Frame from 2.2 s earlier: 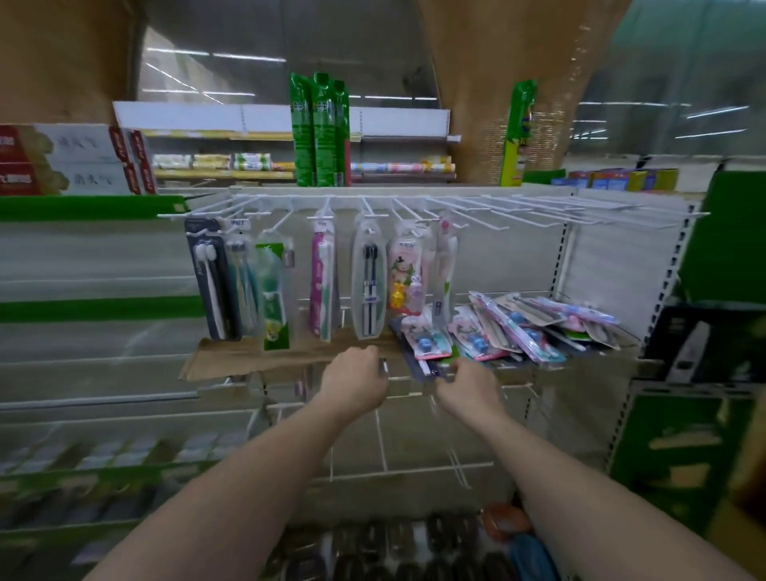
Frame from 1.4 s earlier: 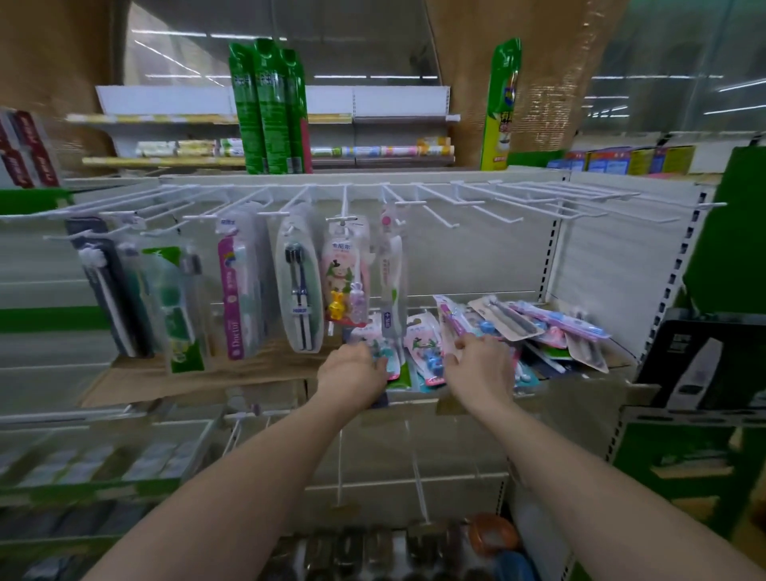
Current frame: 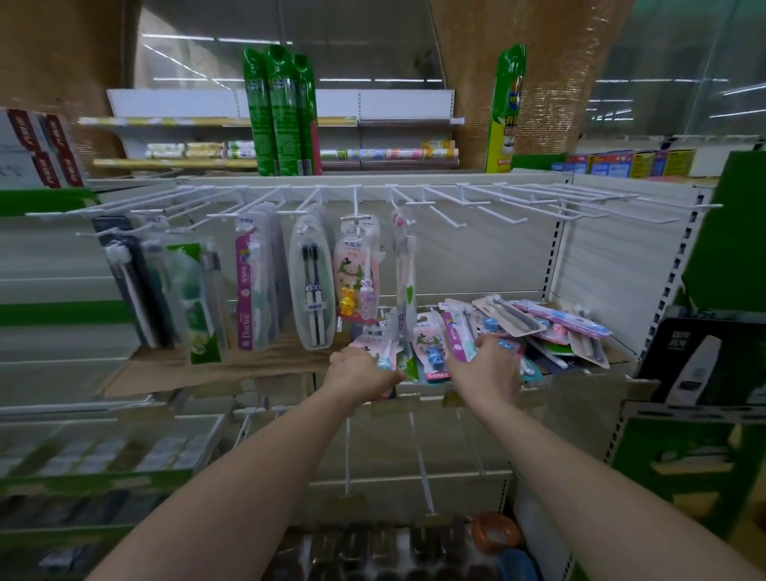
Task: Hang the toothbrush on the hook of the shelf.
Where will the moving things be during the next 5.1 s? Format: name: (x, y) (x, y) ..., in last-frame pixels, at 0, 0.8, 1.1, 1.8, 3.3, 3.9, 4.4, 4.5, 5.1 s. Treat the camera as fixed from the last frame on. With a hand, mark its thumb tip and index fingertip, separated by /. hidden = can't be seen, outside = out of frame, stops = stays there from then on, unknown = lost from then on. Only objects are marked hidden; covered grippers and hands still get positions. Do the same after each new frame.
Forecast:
pink cartoon children's toothbrush pack with teal brush: (376, 352) (318, 380) (238, 366) (186, 330) (197, 307) (244, 335) (324, 310) (340, 302) (359, 285)
magenta and white toothbrush pack: (461, 335) (385, 365) (316, 364) (252, 317) (251, 287) stops
left hand: (402, 367)/(355, 354) (327, 434)/(286, 387) (254, 418)/(206, 384) (185, 357)/(150, 347) (200, 336)/(175, 315) (245, 368)/(222, 344) (332, 342)/(309, 320) (347, 334)/(324, 310) (370, 306)/(352, 287)
right hand: (443, 351)/(470, 347) (372, 397)/(396, 375) (303, 399)/(325, 376) (254, 335)/(263, 310) (254, 309)/(270, 310) (300, 350)/(320, 351) (376, 343)/(389, 352) (386, 337)/(398, 344) (421, 321)/(434, 316)

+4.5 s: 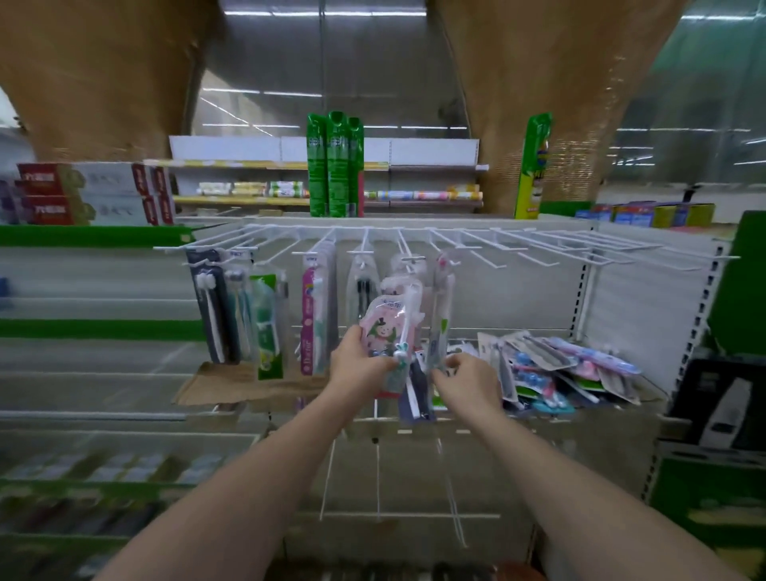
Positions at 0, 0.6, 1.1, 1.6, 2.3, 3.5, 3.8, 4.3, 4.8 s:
pink cartoon children's toothbrush pack with teal brush: (390, 331) (407, 316) (404, 310) stops
dark navy twin toothbrush pack: (414, 391) (414, 391) (414, 391) (414, 391) (409, 390) (389, 394) (397, 395) (398, 399) (394, 407)
pink cartoon children's toothbrush pack with pink brush: (462, 352) (462, 352) (462, 352) (462, 352) (462, 352) (462, 352) (462, 364) (442, 385) (438, 392)
left hand: (398, 359)/(379, 337) (417, 336)/(401, 319) (415, 328)/(402, 321) (418, 377)/(401, 377) (419, 388)/(397, 390) (396, 389)/(381, 392) (406, 390)/(391, 393) (407, 397)/(392, 397) (400, 405)/(386, 407)
right hand: (431, 364)/(440, 371) (461, 351)/(472, 348) (465, 351)/(472, 348) (442, 377)/(448, 378) (425, 392)/(449, 384) (425, 384)/(436, 381) (442, 389)/(448, 377) (434, 401)/(437, 378) (430, 418)/(450, 397)

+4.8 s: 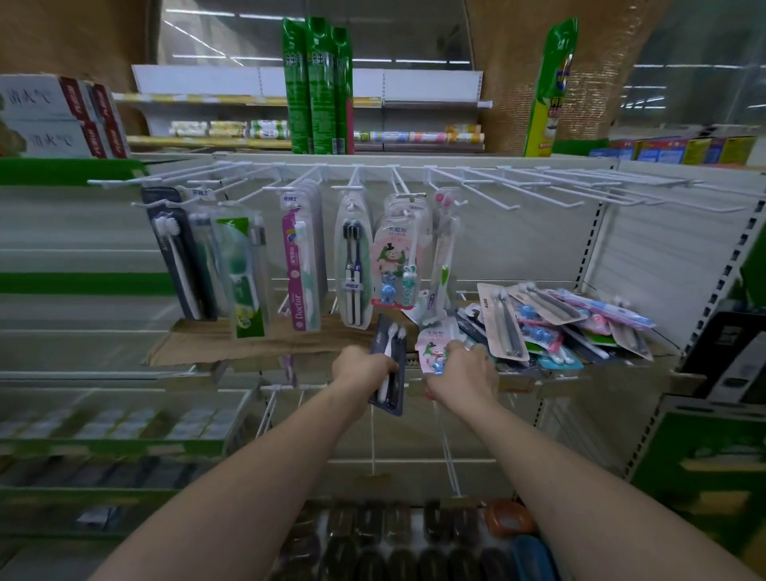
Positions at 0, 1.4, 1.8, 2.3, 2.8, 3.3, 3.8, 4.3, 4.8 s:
dark navy twin toothbrush pack: (389, 364) (330, 340) (336, 301) (341, 291) (347, 285) (351, 283) (347, 283) (348, 288) (302, 308)
pink cartoon children's toothbrush pack with pink brush: (438, 349) (401, 318) (404, 276) (404, 267) (405, 261) (411, 262) (403, 253) (399, 256) (393, 262)
left hand: (396, 363)/(380, 365) (341, 360)/(333, 335) (348, 325)/(335, 301) (352, 314)/(339, 290) (355, 306)/(347, 289) (359, 304)/(353, 284) (359, 305)/(347, 281) (359, 313)/(346, 292) (320, 332)/(306, 305)
right hand: (429, 375)/(450, 353) (393, 358)/(428, 303) (389, 317)/(429, 264) (387, 305)/(425, 255) (388, 302)/(426, 252) (393, 300)/(434, 251) (385, 293)/(422, 241) (383, 303)/(423, 244) (357, 324)/(387, 300)

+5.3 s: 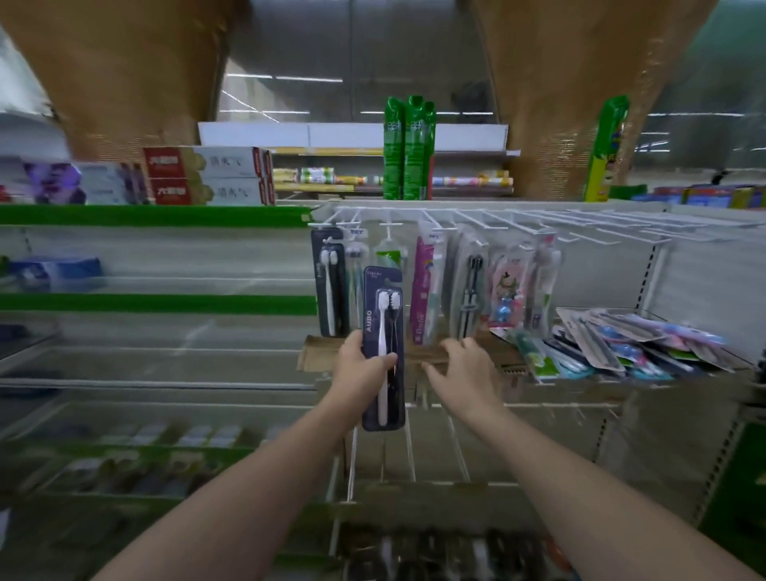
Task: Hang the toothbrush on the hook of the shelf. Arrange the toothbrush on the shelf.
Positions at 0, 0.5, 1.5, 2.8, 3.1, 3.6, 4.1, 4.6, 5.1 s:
dark navy twin toothbrush pack: (383, 345) (346, 336) (325, 291) (327, 283) stops
left hand: (393, 357)/(384, 340) (355, 346)/(347, 327) (328, 307)/(324, 290) (330, 314)/(318, 321) (322, 328)/(304, 325) (369, 368)/(373, 361) (453, 388)/(455, 374) (529, 394)/(522, 380) (549, 371)/(540, 364)
right hand: (425, 359)/(440, 346) (392, 363)/(401, 354) (367, 348)/(377, 343) (359, 342)/(370, 334) (358, 355)/(370, 349) (394, 383)/(405, 379) (472, 401)/(486, 383) (568, 416)/(573, 391) (593, 387)/(598, 370)

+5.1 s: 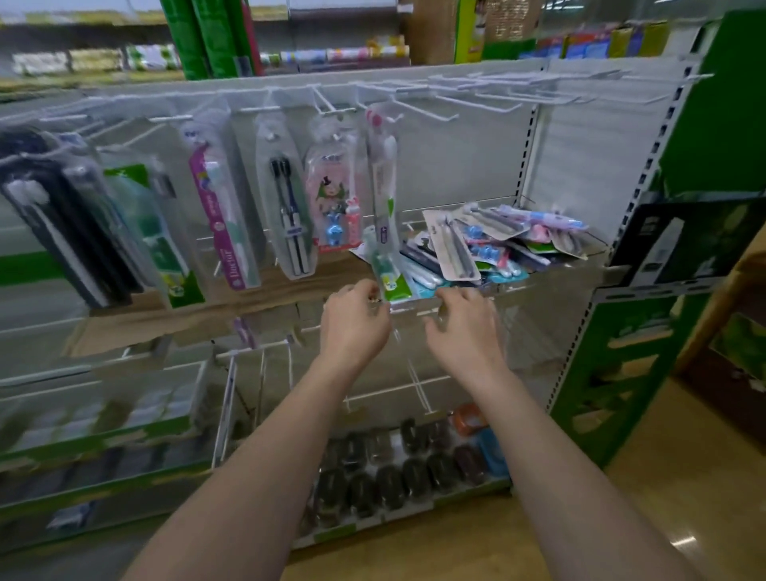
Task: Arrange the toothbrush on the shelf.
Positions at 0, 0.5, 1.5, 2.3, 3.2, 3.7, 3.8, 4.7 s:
green and clear toothbrush pack: (390, 277) (390, 277) (400, 283) (425, 288) (372, 332) (264, 327) (241, 328) (84, 335)
pale pink AUBO twin toothbrush pack: (450, 246) (450, 246) (447, 242) (457, 254) (421, 294) (348, 311) (332, 311) (222, 303)
left hand: (384, 300)/(378, 292) (394, 270)/(379, 269) (404, 270)/(386, 272) (429, 284)/(413, 286) (379, 322)/(370, 321) (284, 310)/(268, 303) (263, 311)/(248, 303) (140, 312)/(126, 300)
right hand: (428, 314)/(438, 290) (430, 271)/(444, 253) (437, 269)/(467, 252) (441, 278)/(465, 259) (409, 320)/(432, 303) (330, 338)/(351, 319) (322, 331)/(337, 320) (208, 337)/(217, 318)

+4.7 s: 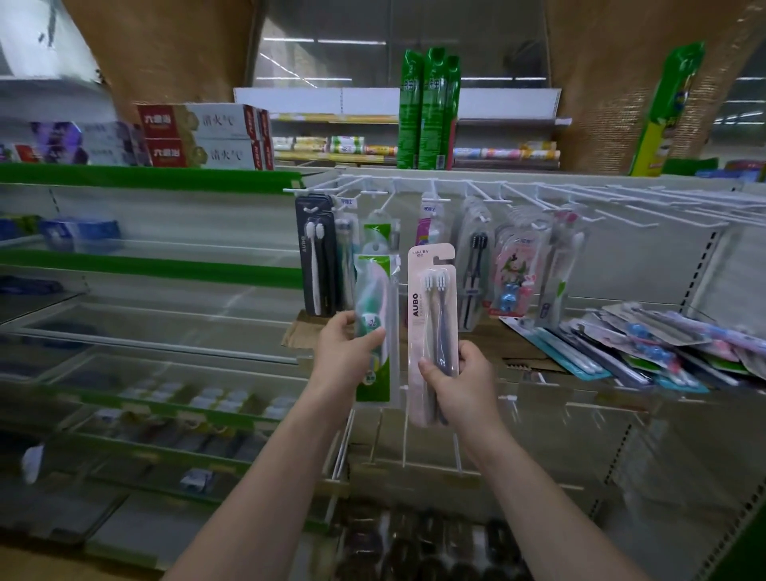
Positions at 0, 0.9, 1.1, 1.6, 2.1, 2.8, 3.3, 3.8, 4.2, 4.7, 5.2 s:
green and clear toothbrush pack: (376, 328) (434, 329) (405, 323) (376, 294) (369, 280) (378, 275) stops
pale pink AUBO twin toothbrush pack: (432, 333) (492, 329) (464, 323) (440, 326) (425, 320) (429, 322) (438, 324) (482, 340) (565, 342) (652, 310) (630, 290)
left hand: (384, 324)/(375, 313) (442, 327)/(423, 314) (411, 320)/(395, 309) (375, 294)/(363, 278) (366, 279)/(349, 261) (383, 282)/(375, 278) (385, 275)/(373, 261) (428, 296)/(418, 279) (498, 305)/(485, 286) (577, 303)/(561, 285) (566, 294)/(549, 276)
right hand: (421, 356)/(433, 343) (481, 343)/(489, 336) (455, 338)/(463, 328) (426, 339)/(435, 330) (414, 333)/(423, 326) (420, 336)/(429, 328) (430, 339)/(439, 329) (471, 353)/(482, 347) (552, 359)/(564, 348) (641, 327)/(648, 319) (620, 303)/(625, 303)

